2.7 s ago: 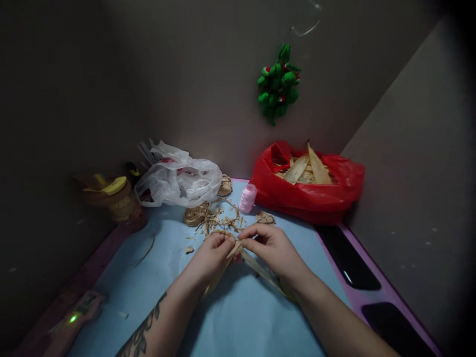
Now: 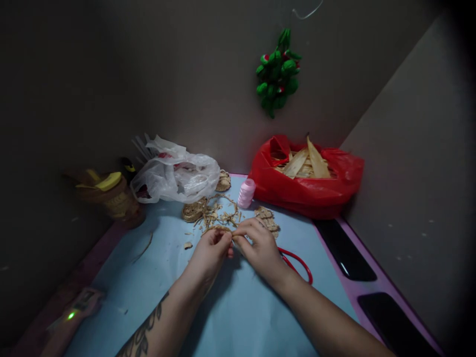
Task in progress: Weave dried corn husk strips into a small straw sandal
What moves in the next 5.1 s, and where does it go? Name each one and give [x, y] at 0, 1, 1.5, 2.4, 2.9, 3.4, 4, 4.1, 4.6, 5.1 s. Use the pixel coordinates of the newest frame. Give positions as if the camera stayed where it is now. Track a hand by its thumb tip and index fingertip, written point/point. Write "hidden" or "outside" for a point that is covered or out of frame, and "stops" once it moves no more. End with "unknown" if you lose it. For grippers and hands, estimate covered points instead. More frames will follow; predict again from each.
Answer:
long narrow corn husk strip: [232, 238] [227, 239] [235, 242] [226, 263] [193, 280] [236, 238] [234, 235] [242, 248] [228, 239] [234, 240]
left hand: [238, 231]/[233, 240] [228, 229]/[227, 235] [233, 234]/[235, 240] [235, 236]/[237, 241] [242, 253]/[247, 236] [237, 242]/[241, 237] [236, 235]/[233, 246] [233, 235]/[232, 245] [228, 230]/[226, 240] [232, 236]/[233, 245]
right hand: [238, 234]/[233, 236] [228, 250]/[228, 243] [234, 237]/[237, 240] [242, 233]/[242, 240] [241, 228]/[246, 235] [238, 232]/[241, 239] [240, 234]/[238, 240] [240, 234]/[238, 237] [230, 247]/[222, 249] [234, 237]/[237, 242]

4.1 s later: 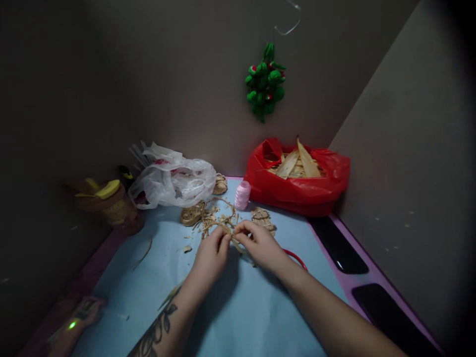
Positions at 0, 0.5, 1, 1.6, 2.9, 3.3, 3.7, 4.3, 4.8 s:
long narrow corn husk strip: [239, 248] [226, 240] [232, 241] [236, 252] [260, 285] [266, 282] [234, 237] [225, 237] [231, 240]
left hand: [231, 236]/[230, 245] [226, 231]/[224, 241] [230, 237]/[231, 245] [232, 237]/[235, 239] [243, 249]/[250, 243] [237, 240]/[239, 238] [235, 237]/[234, 246] [227, 233]/[226, 240] [232, 235]/[231, 244]
right hand: [237, 235]/[236, 238] [229, 247]/[221, 249] [232, 238]/[235, 242] [239, 232]/[240, 238] [241, 227]/[245, 232] [235, 231]/[239, 237] [236, 234]/[237, 239] [231, 246]/[221, 236] [232, 238]/[231, 238]

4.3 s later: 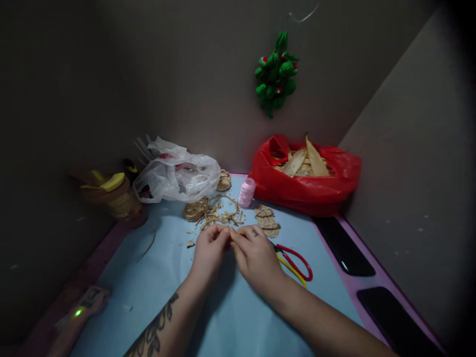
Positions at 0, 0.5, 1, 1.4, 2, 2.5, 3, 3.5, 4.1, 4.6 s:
long narrow corn husk strip: [229, 234] [235, 236] [236, 238] [246, 261] [238, 234] [245, 248] [218, 285] [236, 241] [240, 240] [244, 235]
left hand: [231, 229]/[230, 237] [236, 232]/[235, 241] [234, 235]/[236, 243] [240, 244]/[247, 238] [239, 237]/[242, 241] [235, 234]/[236, 242] [226, 227]/[226, 235] [234, 232]/[233, 243] [236, 235]/[240, 240] [239, 242]/[246, 234]
right hand: [235, 243]/[225, 233] [236, 234]/[235, 235] [239, 235]/[241, 240] [242, 229]/[244, 235] [239, 234]/[241, 238] [241, 234]/[240, 237] [232, 242]/[223, 238] [237, 236]/[239, 239] [242, 232]/[242, 237] [244, 229]/[247, 232]

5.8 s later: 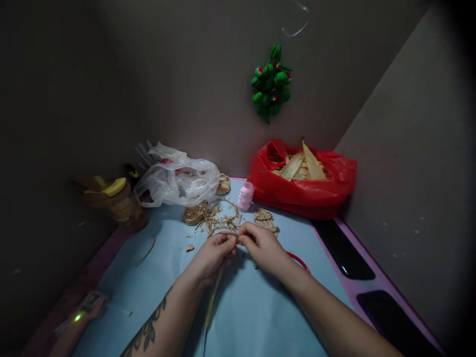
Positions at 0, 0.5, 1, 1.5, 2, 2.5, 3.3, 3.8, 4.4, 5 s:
braided corn husk cord: [223, 230] [221, 225] [214, 223] [223, 225] [224, 225] [225, 222] [222, 225] [217, 226] [221, 225] [223, 226]
long narrow corn husk strip: [213, 293] [211, 302] [210, 310] [234, 240] [237, 239] [268, 284] [261, 275] [231, 239] [235, 241] [237, 241]
left hand: [241, 237]/[236, 245] [235, 234]/[233, 244] [227, 229]/[224, 239] [235, 234]/[234, 244] [235, 237]/[239, 238] [239, 244]/[245, 239] [236, 238]/[234, 246] [234, 235]/[230, 241] [234, 237]/[233, 247] [235, 237]/[239, 240]
right hand: [242, 237]/[241, 242] [240, 238]/[237, 239] [228, 252]/[221, 241] [237, 237]/[237, 244] [241, 236]/[239, 239] [242, 231]/[244, 235] [240, 237]/[241, 241] [233, 246]/[227, 247] [236, 240]/[236, 240] [244, 235]/[242, 238]

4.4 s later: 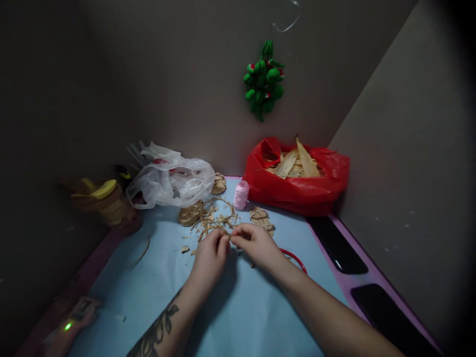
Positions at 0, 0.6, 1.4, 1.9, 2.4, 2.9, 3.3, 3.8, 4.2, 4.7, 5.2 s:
long narrow corn husk strip: [230, 241] [233, 241] [233, 237] [232, 239] [232, 283] [231, 242] [232, 265] [239, 245] [234, 238] [210, 299] [235, 239]
left hand: [229, 237]/[229, 248] [230, 238]/[235, 240] [233, 240]/[236, 244] [232, 236]/[229, 245] [223, 232]/[221, 239] [231, 236]/[231, 243] [230, 238]/[233, 239] [245, 255]/[247, 241] [235, 239]/[236, 237] [236, 236]/[232, 245] [232, 233]/[228, 244]
right hand: [231, 240]/[231, 241] [239, 235]/[237, 238] [234, 237]/[236, 239] [235, 236]/[236, 238] [228, 245]/[219, 240] [231, 238]/[233, 240] [237, 235]/[236, 239] [237, 232]/[239, 235] [233, 234]/[237, 238] [236, 237]/[235, 241] [237, 230]/[240, 233]

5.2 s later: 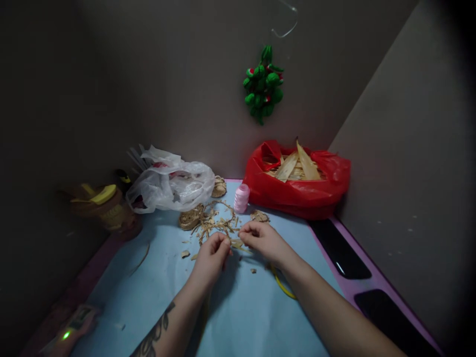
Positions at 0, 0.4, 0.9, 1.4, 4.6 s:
right hand: [237, 235]/[240, 238] [290, 201]/[286, 200] [318, 235]/[337, 223] [316, 233]/[342, 227] unknown

